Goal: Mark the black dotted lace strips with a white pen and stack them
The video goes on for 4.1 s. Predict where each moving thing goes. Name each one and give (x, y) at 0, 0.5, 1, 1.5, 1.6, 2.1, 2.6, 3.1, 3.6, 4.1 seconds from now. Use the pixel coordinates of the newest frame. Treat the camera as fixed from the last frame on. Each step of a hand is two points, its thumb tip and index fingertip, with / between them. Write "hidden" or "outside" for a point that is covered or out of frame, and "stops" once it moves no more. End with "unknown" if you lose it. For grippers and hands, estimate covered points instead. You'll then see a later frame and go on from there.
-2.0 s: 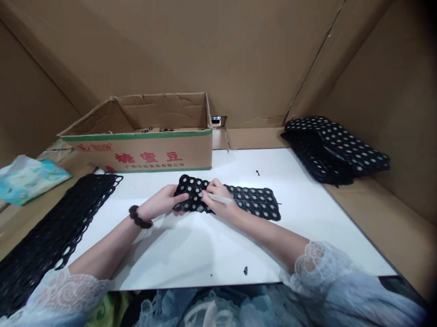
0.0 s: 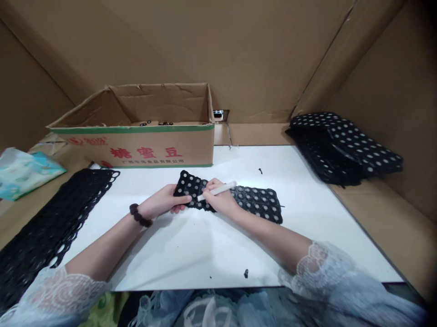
white pen: (218, 190) (216, 194) (218, 194) (216, 197) (217, 197) (207, 206) (213, 193) (220, 186) stops
left hand: (192, 198)/(185, 203) (193, 199)/(190, 205) (194, 202)/(192, 204) (194, 201)/(193, 203) (194, 201)/(193, 203) (194, 202)/(193, 203) (191, 199)/(191, 203) (187, 190)/(191, 198) (195, 191)/(189, 208) (200, 197)/(196, 210)
right hand: (208, 188)/(210, 197) (204, 193)/(206, 204) (206, 193)/(207, 204) (203, 193)/(206, 206) (203, 193)/(207, 206) (198, 195)/(199, 200) (202, 190)/(205, 194) (204, 192)/(205, 193) (211, 185)/(216, 184) (211, 186)/(215, 186)

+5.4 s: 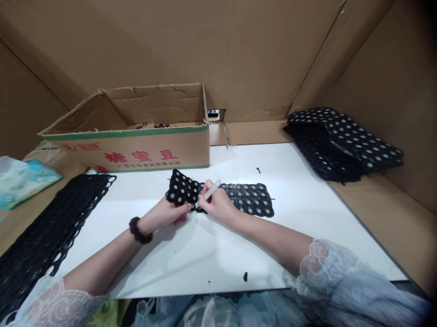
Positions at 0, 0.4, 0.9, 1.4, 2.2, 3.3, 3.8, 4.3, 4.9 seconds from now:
black dotted lace strip: (219, 197) (219, 196) (218, 198) (217, 198) (215, 199) (215, 198) (232, 198) (235, 199) (230, 200)
white pen: (208, 193) (215, 198) (212, 203) (212, 203) (215, 201) (213, 202) (232, 198) (229, 209) (237, 191)
left hand: (193, 205)/(188, 213) (186, 202)/(183, 202) (180, 203)/(170, 203) (187, 184)/(190, 179) (191, 200)/(185, 197) (193, 195)/(186, 195) (213, 191)/(204, 198) (216, 194)/(209, 204) (210, 188)/(204, 195)
right hand: (201, 197)/(204, 198) (206, 200)/(210, 199) (201, 204)/(200, 206) (206, 203)/(200, 207) (206, 199)/(203, 207) (206, 200)/(201, 203) (227, 196)/(221, 196) (223, 202)/(219, 200) (231, 188)/(234, 186)

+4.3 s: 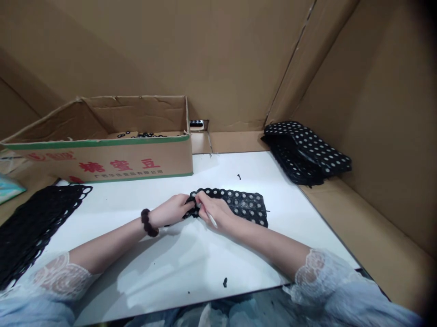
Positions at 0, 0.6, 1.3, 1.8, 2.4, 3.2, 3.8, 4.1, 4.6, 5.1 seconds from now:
black dotted lace strip: (215, 205) (211, 207) (212, 208) (209, 208) (209, 208) (204, 205) stops
white pen: (209, 215) (217, 197) (210, 212) (215, 198) (209, 203) (214, 198) (211, 199) (209, 202) (215, 195) (211, 201)
left hand: (197, 202)/(190, 212) (191, 196)/(186, 203) (194, 204)/(188, 207) (187, 202)/(182, 202) (190, 194)/(183, 201) (184, 190)/(183, 194) (190, 195)/(184, 200) (191, 195)/(187, 200) (189, 200)/(184, 198) (189, 204)/(181, 205)
right hand: (203, 209)/(200, 208) (211, 195)/(214, 193) (202, 205)/(200, 203) (208, 194)/(208, 192) (202, 198)/(202, 197) (209, 192)/(211, 190) (205, 195)/(205, 192) (202, 196)/(201, 195) (209, 191)/(210, 187) (205, 197)/(205, 194)

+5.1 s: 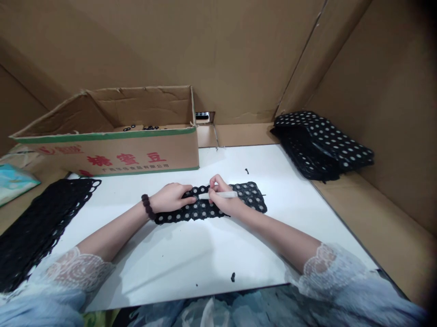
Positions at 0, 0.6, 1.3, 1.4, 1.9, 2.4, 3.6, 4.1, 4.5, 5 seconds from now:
white pen: (218, 195) (220, 194) (213, 204) (213, 203) (217, 202) (224, 197) (216, 205) (214, 210) (213, 208) (219, 202)
left hand: (196, 198)/(187, 199) (195, 197)/(191, 198) (196, 198)/(195, 198) (196, 198)/(194, 196) (200, 208)/(191, 198) (193, 212)/(190, 210) (189, 208)/(187, 206) (190, 209)/(187, 213) (190, 206)/(191, 207) (191, 209)/(188, 213)
right hand: (212, 191)/(212, 188) (213, 192)/(213, 189) (206, 198)/(202, 195) (206, 197)/(203, 193) (208, 198)/(209, 194) (215, 196)/(215, 192) (206, 202)/(207, 198) (205, 207)/(206, 204) (207, 204)/(206, 202) (211, 204)/(212, 198)

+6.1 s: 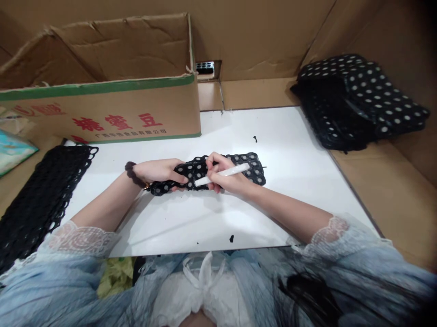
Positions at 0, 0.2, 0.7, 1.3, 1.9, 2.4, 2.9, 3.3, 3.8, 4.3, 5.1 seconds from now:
white pen: (223, 174) (220, 175) (215, 180) (220, 175) (223, 163) (229, 159) (222, 165) (217, 172) (223, 165) (221, 173) (227, 170)
left hand: (189, 183)/(186, 184) (185, 191)/(175, 189) (190, 183)/(179, 185) (186, 177)/(176, 177) (184, 155)/(193, 158) (194, 161)/(193, 168) (196, 161)/(190, 167) (197, 166)/(189, 171) (197, 170)/(194, 167) (197, 169)/(195, 168) (196, 166)/(191, 166)
right hand: (209, 175)/(212, 169) (208, 177)/(209, 172) (204, 179)/(206, 175) (208, 171)/(211, 168) (213, 158)/(214, 155) (217, 154)/(218, 153) (213, 158)/(213, 155) (208, 160)/(204, 161) (214, 159)/(212, 157) (210, 167)/(205, 165) (213, 162)/(217, 161)

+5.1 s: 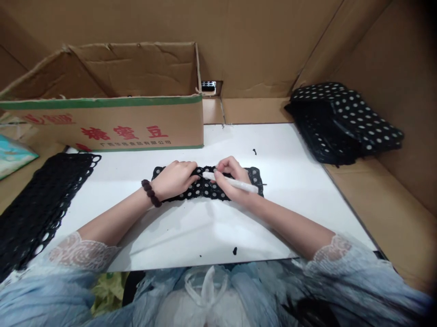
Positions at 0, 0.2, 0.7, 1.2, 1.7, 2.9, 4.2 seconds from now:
white pen: (231, 182) (227, 183) (225, 191) (221, 201) (224, 189) (225, 174) (219, 172)
left hand: (199, 176)/(194, 176) (200, 184)/(195, 173) (201, 189)/(187, 189) (200, 191)/(195, 194) (198, 189)/(192, 190) (197, 197)/(193, 184) (194, 190)/(188, 192)
right hand: (218, 174)/(221, 172) (214, 181)/(216, 182) (213, 186)/(215, 187) (210, 190)/(210, 192) (213, 186)/(215, 186) (209, 178)/(210, 176) (208, 175)/(211, 182)

